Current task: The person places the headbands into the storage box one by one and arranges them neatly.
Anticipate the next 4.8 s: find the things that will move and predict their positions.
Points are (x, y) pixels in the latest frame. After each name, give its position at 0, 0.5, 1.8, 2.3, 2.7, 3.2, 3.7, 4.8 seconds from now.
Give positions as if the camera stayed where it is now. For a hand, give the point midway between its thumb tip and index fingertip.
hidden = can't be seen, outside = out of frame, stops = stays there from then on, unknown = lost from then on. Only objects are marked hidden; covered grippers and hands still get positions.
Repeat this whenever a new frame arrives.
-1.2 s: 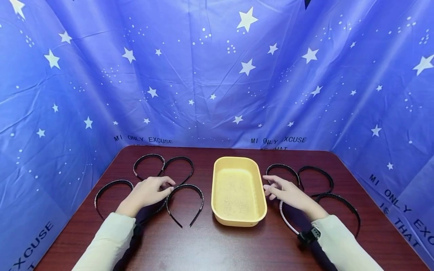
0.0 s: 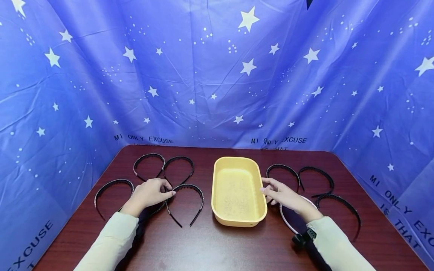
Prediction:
black toothed headband with rhinestones: (185, 203) (185, 203) (182, 200) (183, 195) (186, 189) (193, 184) (204, 183) (231, 180)
left hand: (175, 193) (175, 194) (173, 186) (173, 182) (174, 177) (181, 173) (194, 172) (220, 167)

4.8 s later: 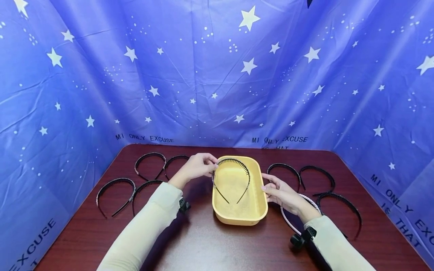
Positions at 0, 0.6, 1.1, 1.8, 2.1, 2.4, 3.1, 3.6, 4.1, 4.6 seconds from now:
black toothed headband with rhinestones: (231, 179) (237, 184) (240, 185) (239, 188) (239, 188) (239, 188) stops
left hand: (220, 166) (228, 170) (231, 171) (231, 173) (231, 173) (230, 173) (230, 173) (232, 171) (223, 168) (208, 169)

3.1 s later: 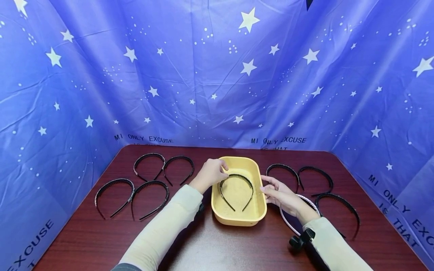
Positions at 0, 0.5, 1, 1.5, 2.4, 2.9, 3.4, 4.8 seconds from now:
left hand: (230, 174) (232, 171) (223, 169) (208, 169) (173, 170) (157, 173) (150, 178) (148, 183)

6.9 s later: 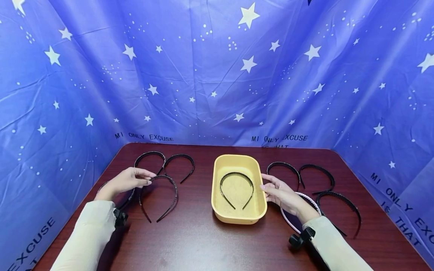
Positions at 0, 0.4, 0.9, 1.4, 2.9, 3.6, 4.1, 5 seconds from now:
black toothed headband with dark beads: (159, 196) (162, 197) (165, 195) (172, 191) (199, 181) (215, 182) (226, 179) (238, 182)
left hand: (154, 181) (157, 180) (160, 179) (165, 175) (190, 166) (206, 166) (216, 163) (229, 166)

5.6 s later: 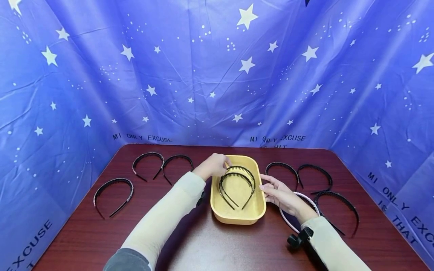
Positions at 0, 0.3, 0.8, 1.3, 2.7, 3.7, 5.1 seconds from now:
left hand: (231, 170) (230, 171) (229, 170) (229, 171) (229, 170) (228, 165) (193, 161)

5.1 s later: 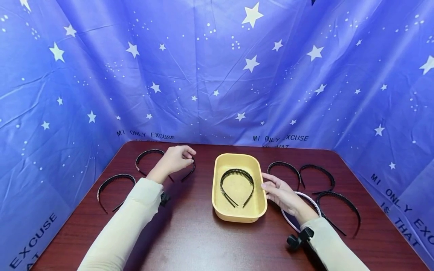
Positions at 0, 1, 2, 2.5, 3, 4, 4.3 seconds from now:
left hand: (196, 159) (164, 163) (130, 164) (125, 170) (117, 177) stops

